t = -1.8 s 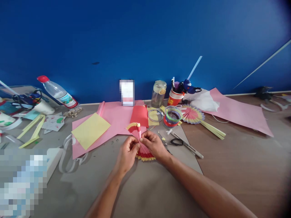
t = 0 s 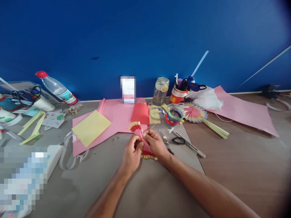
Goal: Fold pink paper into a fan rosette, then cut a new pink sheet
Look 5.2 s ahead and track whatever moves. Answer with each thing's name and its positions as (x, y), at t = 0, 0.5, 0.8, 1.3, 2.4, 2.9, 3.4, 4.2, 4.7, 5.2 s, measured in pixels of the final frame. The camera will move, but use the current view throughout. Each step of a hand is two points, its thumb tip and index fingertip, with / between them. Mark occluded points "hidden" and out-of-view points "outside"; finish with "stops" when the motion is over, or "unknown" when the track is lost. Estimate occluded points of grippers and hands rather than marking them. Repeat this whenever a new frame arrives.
pleated pink, red and yellow paper fan: (143, 140) (143, 140) (143, 145) (143, 147) (140, 149) (132, 137) (135, 143) (136, 140) (136, 137) (137, 137)
left hand: (142, 143)/(142, 143) (144, 141)/(142, 145) (143, 142)/(141, 147) (144, 144)/(142, 148) (141, 143)/(137, 144) (133, 136)/(129, 137) (138, 140)/(135, 138) (139, 139)/(136, 140) (140, 139)/(134, 137) (143, 141)/(138, 139)
right hand: (143, 134)/(145, 137) (141, 135)/(144, 138) (142, 137)/(138, 132) (144, 141)/(140, 139) (140, 144)/(140, 146) (141, 142)/(136, 130) (138, 150)/(131, 142) (140, 149)/(135, 143) (139, 145)/(138, 143) (139, 146)/(141, 140)

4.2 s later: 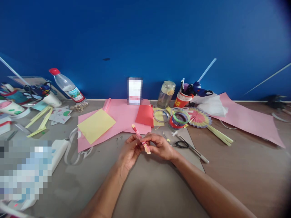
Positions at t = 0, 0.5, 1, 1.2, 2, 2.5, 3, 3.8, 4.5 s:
left hand: (145, 139)/(141, 140) (145, 139)/(140, 137) (148, 141)/(143, 139) (146, 140)/(144, 139) (147, 142)/(149, 146) (146, 140)/(139, 132) (145, 139)/(143, 132) (142, 136)/(141, 137) (143, 139)/(145, 137)
right hand: (145, 149)/(140, 143) (145, 145)/(143, 143) (144, 146)/(145, 140) (145, 145)/(146, 141) (150, 138)/(150, 139) (149, 138)/(150, 138) (147, 141)/(148, 140) (148, 143)/(148, 141) (146, 144)/(147, 143)

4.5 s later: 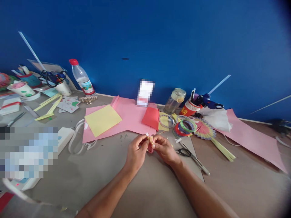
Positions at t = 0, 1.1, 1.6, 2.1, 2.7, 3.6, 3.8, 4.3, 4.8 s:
pleated pink, red and yellow paper fan: (150, 144) (142, 137) (130, 129) (139, 134) (143, 138) (146, 135) (147, 136) (152, 131) (152, 136)
left hand: (149, 140)/(151, 138) (137, 129)/(138, 129) (125, 124)/(125, 126) (133, 130)/(133, 126) (137, 134)/(138, 129) (141, 134)/(141, 130) (141, 133)/(142, 129) (145, 135)/(143, 125) (142, 134)/(143, 131)
right hand: (152, 145)/(153, 144) (162, 137)/(159, 134) (178, 129)/(179, 126) (161, 136)/(158, 134) (147, 145)/(145, 141) (151, 140)/(150, 141) (151, 144)/(147, 142) (155, 137)/(153, 143) (157, 137)/(155, 140)

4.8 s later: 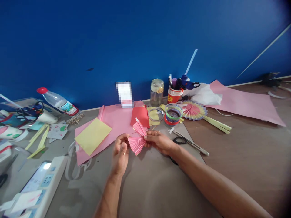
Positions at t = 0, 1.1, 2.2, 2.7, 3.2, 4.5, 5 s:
pleated pink, red and yellow paper fan: (139, 139) (138, 149) (142, 148) (142, 147) (143, 145) (137, 154) (139, 157)
left hand: (125, 142)/(128, 137) (139, 143)/(139, 142) (139, 143)/(139, 144) (140, 144)/(140, 145) (140, 143)/(141, 143) (140, 145)/(138, 148) (140, 146)/(138, 150)
right hand: (144, 138)/(145, 141) (139, 146)/(140, 151) (138, 145)/(142, 150) (140, 145)/(142, 147) (139, 145)/(140, 144) (141, 145)/(136, 148) (143, 149)/(136, 150)

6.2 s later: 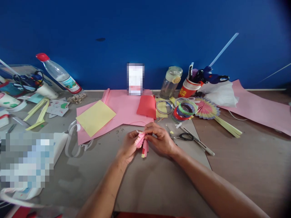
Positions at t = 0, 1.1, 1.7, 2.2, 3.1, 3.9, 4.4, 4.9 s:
pleated pink, red and yellow paper fan: (142, 142) (145, 145) (146, 151) (143, 143) (140, 138) (144, 141) (139, 138) (135, 137)
left hand: (149, 134)/(144, 138) (147, 138)/(141, 142) (144, 138)/(143, 141) (139, 131)/(139, 134) (135, 128)/(133, 123) (135, 129)/(138, 127) (133, 125)/(134, 124) (130, 124)/(131, 125)
right hand: (145, 136)/(142, 135) (147, 137)/(143, 139) (148, 143)/(143, 145) (153, 143)/(145, 130) (147, 134)/(143, 130) (153, 131)/(145, 130) (149, 133)/(143, 131) (144, 136)/(139, 135)

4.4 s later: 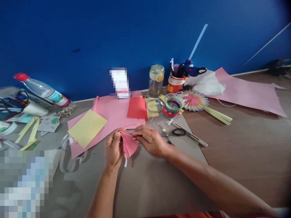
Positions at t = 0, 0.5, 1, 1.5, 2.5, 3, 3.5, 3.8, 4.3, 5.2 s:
pleated pink, red and yellow paper fan: (128, 144) (124, 143) (124, 142) (124, 142) (126, 144) (128, 145) (133, 148) (135, 144) (136, 145) (130, 145)
left hand: (120, 132)/(123, 130) (117, 131)/(121, 132) (120, 132)/(123, 132) (120, 132)/(123, 132) (126, 131)/(128, 133) unknown
right hand: (137, 137)/(131, 136) (134, 141)/(128, 141) (134, 143)/(128, 144) (134, 145)/(126, 146) (132, 146)/(133, 141) (133, 144)/(133, 141) (131, 142)/(136, 146) (135, 144)/(135, 145) (135, 141)/(137, 144) (136, 132)/(138, 135)

